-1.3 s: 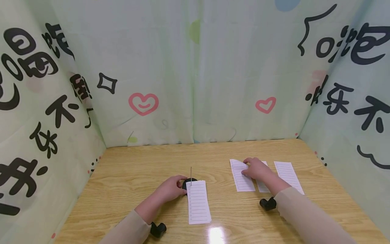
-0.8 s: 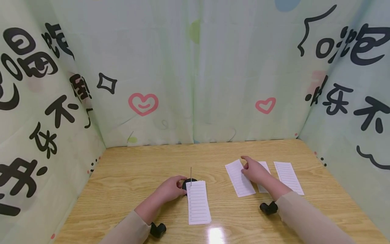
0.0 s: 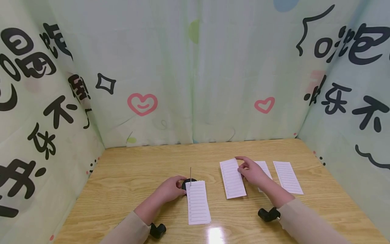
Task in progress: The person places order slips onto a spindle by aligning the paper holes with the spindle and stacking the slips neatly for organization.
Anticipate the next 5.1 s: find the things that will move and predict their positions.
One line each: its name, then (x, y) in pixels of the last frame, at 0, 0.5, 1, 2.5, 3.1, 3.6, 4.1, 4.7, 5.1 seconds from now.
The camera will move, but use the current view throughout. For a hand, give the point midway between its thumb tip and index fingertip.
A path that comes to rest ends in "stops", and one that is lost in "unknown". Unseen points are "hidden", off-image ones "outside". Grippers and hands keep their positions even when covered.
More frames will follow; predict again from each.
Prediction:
white lined order slip: (233, 178) (223, 180) (215, 182) (200, 185) (198, 185) (198, 186) (197, 187) (197, 199) (198, 202)
left hand: (192, 184) (192, 184) (191, 178) (196, 165) (196, 166) (195, 165) (195, 166) (195, 177) (194, 182)
right hand: (241, 162) (232, 162) (224, 164) (211, 165) (210, 165) (209, 166) (208, 168) (207, 179) (206, 183)

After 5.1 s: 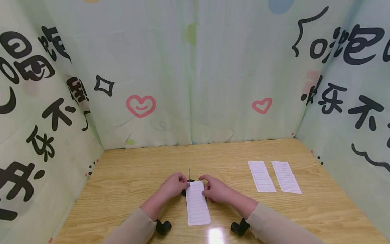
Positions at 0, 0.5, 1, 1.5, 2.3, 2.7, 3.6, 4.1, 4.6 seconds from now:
white lined order slip: (261, 176) (261, 176) (261, 176) (261, 176) (261, 176) (261, 176) (257, 179) (243, 177) (227, 182)
right hand: (205, 184) (206, 184) (227, 175) (256, 164) (265, 165) (265, 165) (262, 163) (250, 160) (235, 163)

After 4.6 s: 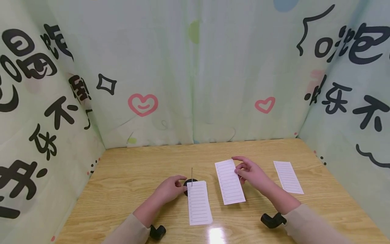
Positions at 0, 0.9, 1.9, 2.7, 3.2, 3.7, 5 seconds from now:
white lined order slip: (230, 182) (207, 182) (202, 183) (200, 184) (199, 188) (199, 197) (199, 203)
left hand: (193, 182) (191, 164) (198, 165) (197, 165) (197, 168) (196, 177) (193, 184)
right hand: (238, 163) (217, 162) (213, 164) (213, 165) (211, 169) (210, 178) (222, 177)

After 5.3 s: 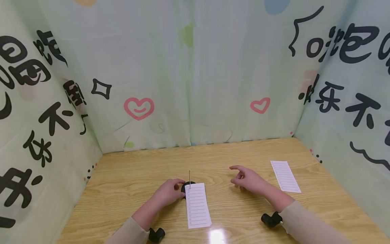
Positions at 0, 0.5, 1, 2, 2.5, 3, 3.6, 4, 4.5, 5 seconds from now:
white lined order slip: (285, 176) (285, 176) (285, 176) (285, 176) (276, 175) (259, 176) (235, 176) (220, 178) (213, 181) (202, 184)
left hand: (191, 187) (191, 187) (191, 187) (191, 187) (191, 186) (191, 187) (191, 187) (191, 187) (190, 181) (190, 167)
right hand: (235, 173) (263, 168) (282, 166) (286, 167) (285, 164) (268, 162) (245, 161) (230, 162) (222, 164) (212, 165)

